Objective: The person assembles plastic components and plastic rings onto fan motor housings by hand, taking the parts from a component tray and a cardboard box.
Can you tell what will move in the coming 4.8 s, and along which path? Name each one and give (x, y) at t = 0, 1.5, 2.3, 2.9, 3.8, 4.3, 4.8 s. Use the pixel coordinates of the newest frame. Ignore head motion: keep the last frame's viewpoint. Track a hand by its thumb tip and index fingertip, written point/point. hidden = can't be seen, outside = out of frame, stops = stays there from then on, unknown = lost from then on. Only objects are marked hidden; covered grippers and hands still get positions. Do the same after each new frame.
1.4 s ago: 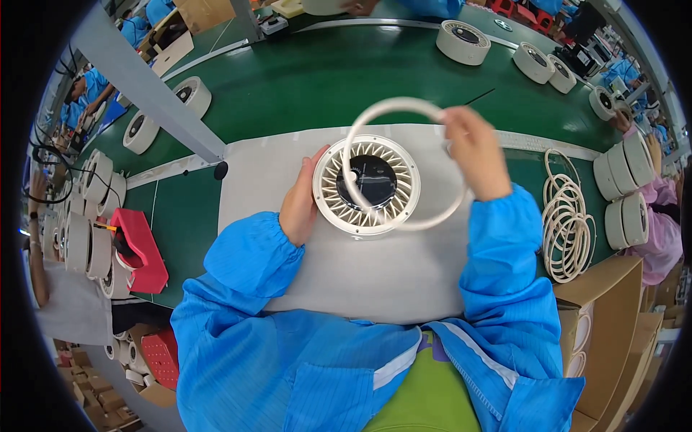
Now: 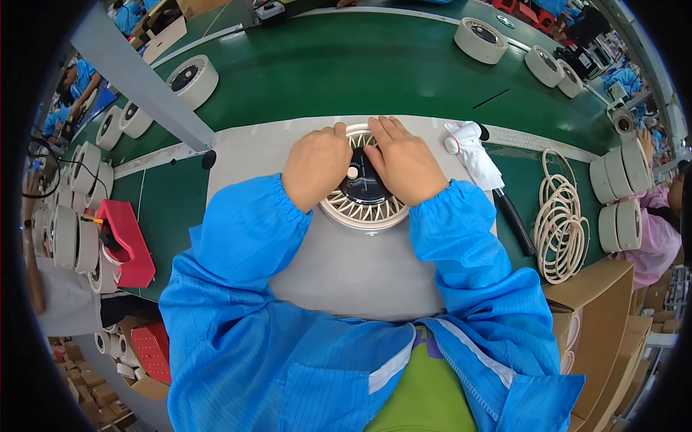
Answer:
white round fan housing: (364, 180) outside stops
cream plastic ring: (364, 177) (340, 38) (340, 38) hidden hidden hidden hidden
white round fan housing: (192, 82) (202, 81) (366, 201) (368, 199) (379, 202) (331, 54) (355, 49)
cream plastic ring: hidden (513, 125) (374, 197) (369, 199) (379, 202) (331, 46) (356, 38)
left hand: (346, 143)/(344, 125) (228, 93)/(215, 64) (299, 166)/(333, 161) (326, 165)/(332, 148) (362, 257)/(359, 208) (322, 94)/(328, 63) (316, 100)/(306, 71)
right hand: (372, 151)/(373, 120) (549, 135)/(548, 129) (419, 164)/(413, 153) (396, 158)/(392, 140) (493, 126)/(506, 107) (557, 179)/(573, 184) (575, 221)/(578, 222)

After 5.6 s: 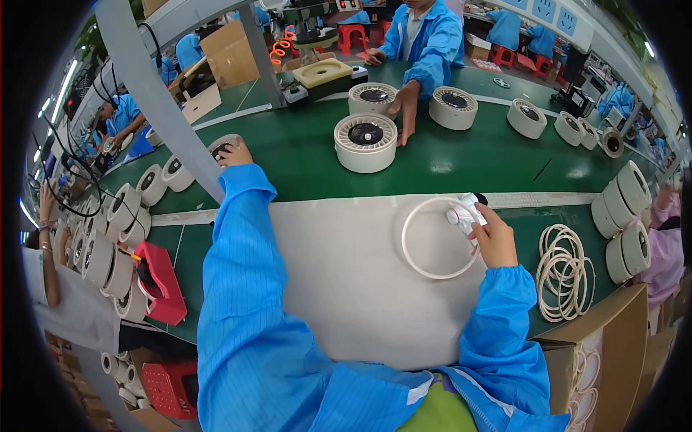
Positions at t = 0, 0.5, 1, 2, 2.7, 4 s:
white round fan housing: (227, 153) (353, 230) (381, 257) (389, 260) (393, 256) (400, 256)
cream plastic ring: (441, 238) (471, 226) (381, 252) (389, 259) (393, 256) (399, 256)
left hand: (237, 154)/(233, 142) (337, 272)/(352, 236) (327, 230)/(346, 220) (378, 229)/(378, 214) (356, 237)/(343, 222) (385, 239)/(372, 203)
right hand: (472, 227)/(474, 209) (498, 217)/(499, 211) (424, 232)/(418, 220) (397, 235)/(398, 211) (503, 222)/(510, 204) unknown

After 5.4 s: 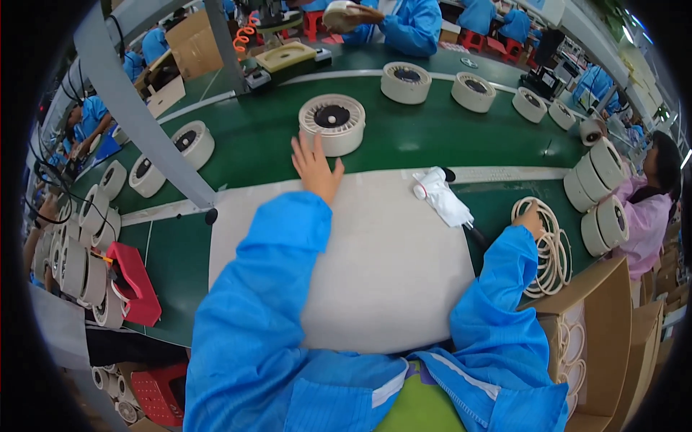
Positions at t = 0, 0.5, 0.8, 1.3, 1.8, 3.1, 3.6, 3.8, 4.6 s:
white round fan housing: (332, 123) (368, 118) stops
cream plastic ring: (332, 114) (368, 109) (368, 109) (368, 109) (368, 109) (368, 109) (368, 109) (368, 109) hidden
white round fan housing: (191, 146) (191, 146) (191, 146) (191, 146) (191, 146) (191, 146) (191, 146) (191, 146) (251, 149)
cream plastic ring: hidden hidden (531, 218) (558, 204) (342, 171) (352, 155) (369, 149) stops
left hand: (334, 161)/(325, 131) (332, 160)/(311, 139) (326, 162)/(304, 143) (325, 161)/(301, 143) (308, 152)/(319, 145) (320, 155)/(301, 134) (319, 154)/(301, 137) (316, 153)/(293, 136) (271, 184)/(271, 145)
right hand: (527, 216)/(533, 205) (522, 211)/(526, 215) (518, 207)/(522, 211) (561, 179)/(557, 176) (387, 149)/(377, 159) (377, 175)/(374, 168) (387, 171)/(386, 166) (391, 169)/(389, 164) (401, 159)/(397, 150)

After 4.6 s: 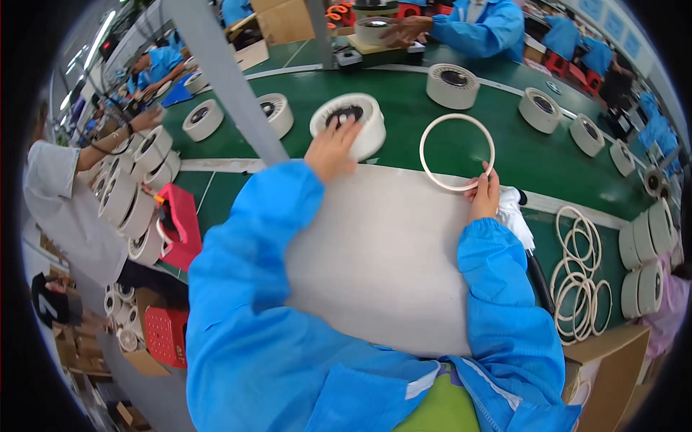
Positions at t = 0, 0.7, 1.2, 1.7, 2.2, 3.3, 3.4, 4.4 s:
white round fan housing: (347, 126) (405, 225) (409, 227) (411, 230) (422, 177) (455, 133) stops
cream plastic ring: (457, 152) (409, 222) (409, 227) (411, 229) (423, 171) (457, 124) (457, 124) hidden
white round fan housing: (271, 114) (271, 114) (271, 114) (271, 114) (271, 114) (432, 223) (431, 222) (428, 228)
cream plastic ring: hidden hidden hidden hidden (573, 230) (468, 190) (449, 199) (428, 226)
left hand: (349, 164)/(358, 125) (355, 182)/(379, 184) (399, 199)/(399, 180) (393, 186)/(383, 150) (389, 210)/(409, 181) (398, 254)/(416, 208) (405, 248)/(415, 199) (420, 196)/(429, 182)
right hand: (482, 171)/(479, 161) (451, 211)/(444, 190) (418, 207)/(426, 179) (437, 190)/(446, 159) (557, 228)/(565, 227) (516, 187)/(511, 182) (491, 189)/(487, 184) (440, 208)/(438, 186)

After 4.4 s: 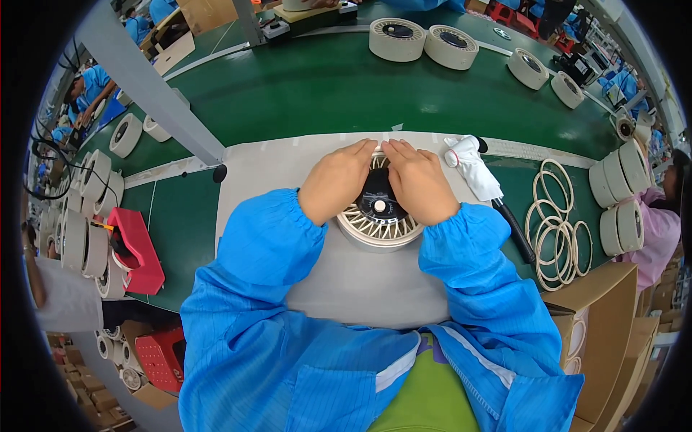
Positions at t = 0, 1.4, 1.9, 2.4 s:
white round fan housing: (379, 197) (408, 75) (446, 68) (446, 68)
cream plastic ring: (379, 193) (413, 66) (452, 59) (452, 59)
cream plastic ring: hidden (548, 175) (415, 91) (356, 147)
left hand: (369, 160)/(376, 143) (378, 137)/(376, 98) (345, 112)/(331, 83) (471, 420)/(510, 386)
right hand: (393, 169)/(388, 146) (530, 181)/(532, 180) (409, 138)/(415, 139) (355, 187)/(352, 177)

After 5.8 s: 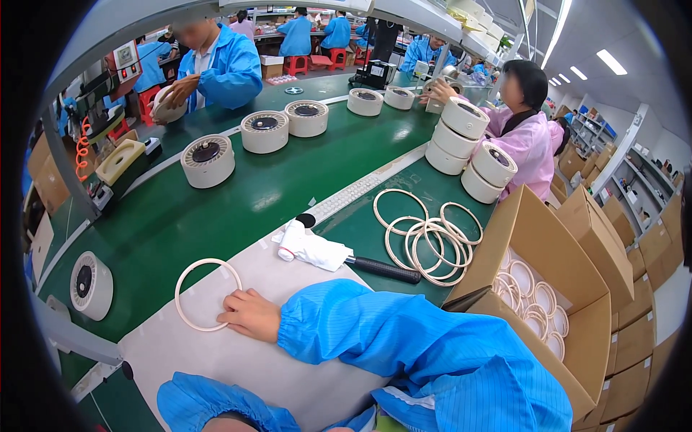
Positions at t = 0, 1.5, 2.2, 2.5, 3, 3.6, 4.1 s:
white round fan housing: (91, 285) (91, 285) (91, 285) (91, 285) (113, 266) (220, 326) (233, 321)
cream plastic ring: (209, 295) (209, 294) (206, 298) (209, 290) (224, 254) (226, 270) (230, 314)
right hand: (233, 326)/(223, 321) (234, 326)/(223, 320) (233, 330)/(220, 326) (238, 311)/(227, 307) (247, 261)/(241, 256) (254, 227)/(245, 221) (237, 268)/(224, 263)

